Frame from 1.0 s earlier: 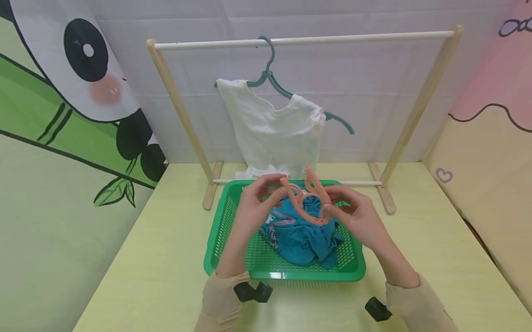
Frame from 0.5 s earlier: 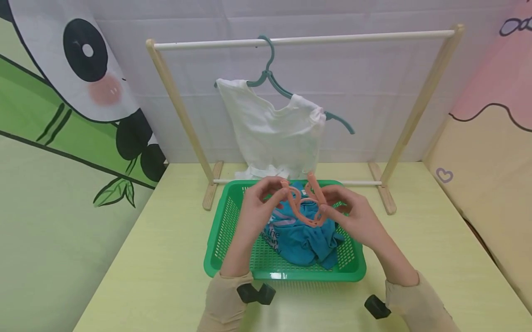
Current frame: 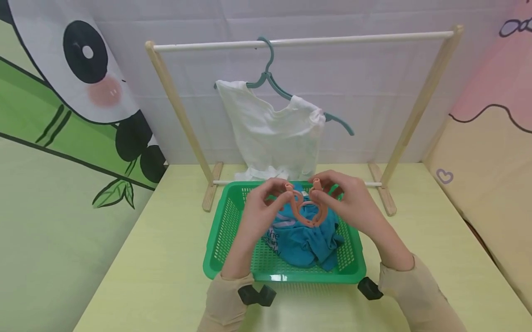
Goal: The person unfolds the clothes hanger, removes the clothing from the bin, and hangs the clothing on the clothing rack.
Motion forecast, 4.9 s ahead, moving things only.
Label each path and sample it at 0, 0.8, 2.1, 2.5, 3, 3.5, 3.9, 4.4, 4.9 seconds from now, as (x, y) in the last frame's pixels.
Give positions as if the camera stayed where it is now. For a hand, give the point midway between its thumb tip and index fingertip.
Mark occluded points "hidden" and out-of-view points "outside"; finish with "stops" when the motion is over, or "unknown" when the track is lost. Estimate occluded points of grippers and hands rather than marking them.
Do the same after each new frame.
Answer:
orange folding hanger: (313, 224) (310, 211) (305, 187) (302, 179) (297, 175) (302, 176) (311, 186) (307, 186) (302, 188)
left hand: (284, 189) (271, 185) (241, 184) (239, 184) (236, 183) (241, 185) (249, 193) (255, 201) (261, 206)
right hand: (304, 187) (317, 180) (350, 169) (351, 172) (338, 185) (331, 193) (333, 203) (339, 192) (342, 185)

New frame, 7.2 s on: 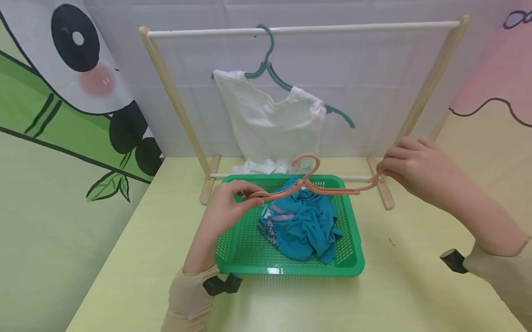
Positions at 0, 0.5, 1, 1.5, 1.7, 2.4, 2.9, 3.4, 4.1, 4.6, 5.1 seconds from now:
orange folding hanger: (303, 182) (301, 170) (305, 169) (316, 173) (320, 175) (319, 177) (325, 173) (325, 171) (326, 174) (340, 168) (351, 160)
left hand: (259, 197) (257, 190) (260, 187) (270, 189) (272, 190) (278, 193) (273, 176) (266, 170) (265, 154) (232, 158) (231, 171)
right hand: (374, 175) (388, 174) (393, 185) (357, 189) (345, 191) (346, 191) (348, 191) (350, 191) (353, 193) (364, 187) (369, 182)

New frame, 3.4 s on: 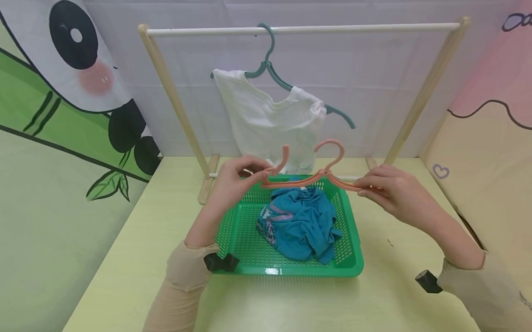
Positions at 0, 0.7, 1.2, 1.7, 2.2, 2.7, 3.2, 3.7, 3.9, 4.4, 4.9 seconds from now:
orange folding hanger: (325, 172) (326, 175) (340, 168) (351, 160) (346, 165) (347, 160) (357, 161) (367, 158) (373, 158) (379, 160) (390, 163)
left hand: (266, 170) (264, 154) (231, 157) (231, 170) (236, 179) (238, 177) (249, 176) (259, 174) (263, 173) (270, 173) (266, 169)
right hand: (349, 191) (352, 193) (364, 188) (368, 183) (368, 190) (354, 181) (356, 173) (363, 166) (368, 165) (375, 167) (386, 169)

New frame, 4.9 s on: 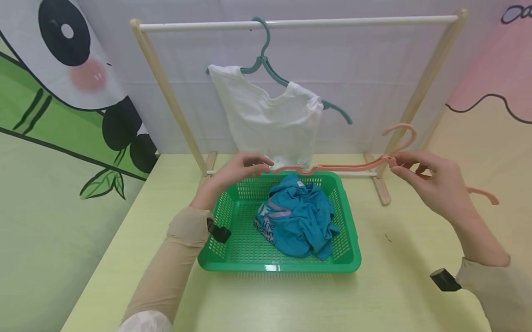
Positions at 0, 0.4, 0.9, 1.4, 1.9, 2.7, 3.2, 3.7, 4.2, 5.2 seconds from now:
orange folding hanger: (387, 159) (390, 159) (388, 160) (386, 161) (384, 163) (385, 162) (376, 162) (372, 161) (370, 160) (388, 149)
teal printed T-shirt: (298, 219) (298, 219) (298, 218) (296, 217) (292, 212) (290, 212) (290, 212) (289, 212) (287, 210) (279, 207)
left hand: (263, 167) (266, 184) (266, 185) (265, 168) (265, 152) (258, 160) (247, 167) (248, 162) (253, 154) (251, 136)
right hand: (383, 165) (385, 167) (383, 168) (380, 169) (379, 170) (380, 170) (372, 170) (369, 169) (368, 168) (382, 158)

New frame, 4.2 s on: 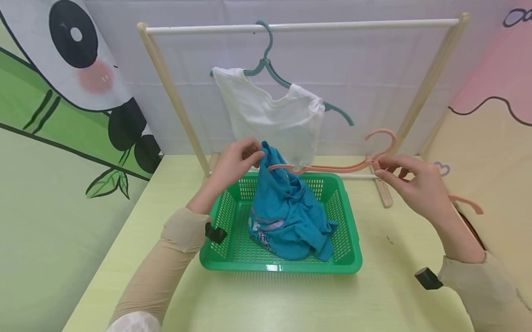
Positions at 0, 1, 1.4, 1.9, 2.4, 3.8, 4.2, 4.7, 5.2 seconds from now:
orange folding hanger: (372, 161) (390, 151) (370, 155) (398, 140) (401, 139) (363, 156) (371, 154) (367, 156) (356, 160)
teal printed T-shirt: (288, 209) (281, 205) (278, 209) (284, 197) (283, 198) (276, 216) (275, 211) stops
left hand: (256, 155) (254, 137) (267, 142) (258, 121) (261, 125) (285, 161) (271, 148) (266, 149) (270, 143)
right hand: (369, 169) (383, 160) (368, 163) (392, 149) (395, 149) (358, 165) (365, 164) (361, 166) (351, 169)

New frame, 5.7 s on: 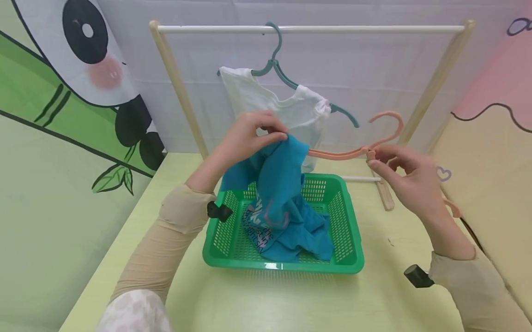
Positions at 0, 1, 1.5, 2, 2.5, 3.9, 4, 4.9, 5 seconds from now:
orange folding hanger: (367, 149) (346, 145) (337, 140) (334, 130) (329, 126) (322, 119) (320, 118) (319, 113) (318, 113)
left hand: (280, 136) (285, 144) (283, 145) (281, 141) (278, 137) (274, 133) (273, 132) (270, 128) (270, 128)
right hand: (360, 160) (342, 153) (333, 147) (329, 139) (327, 134) (333, 130) (333, 134) (304, 171) (303, 172)

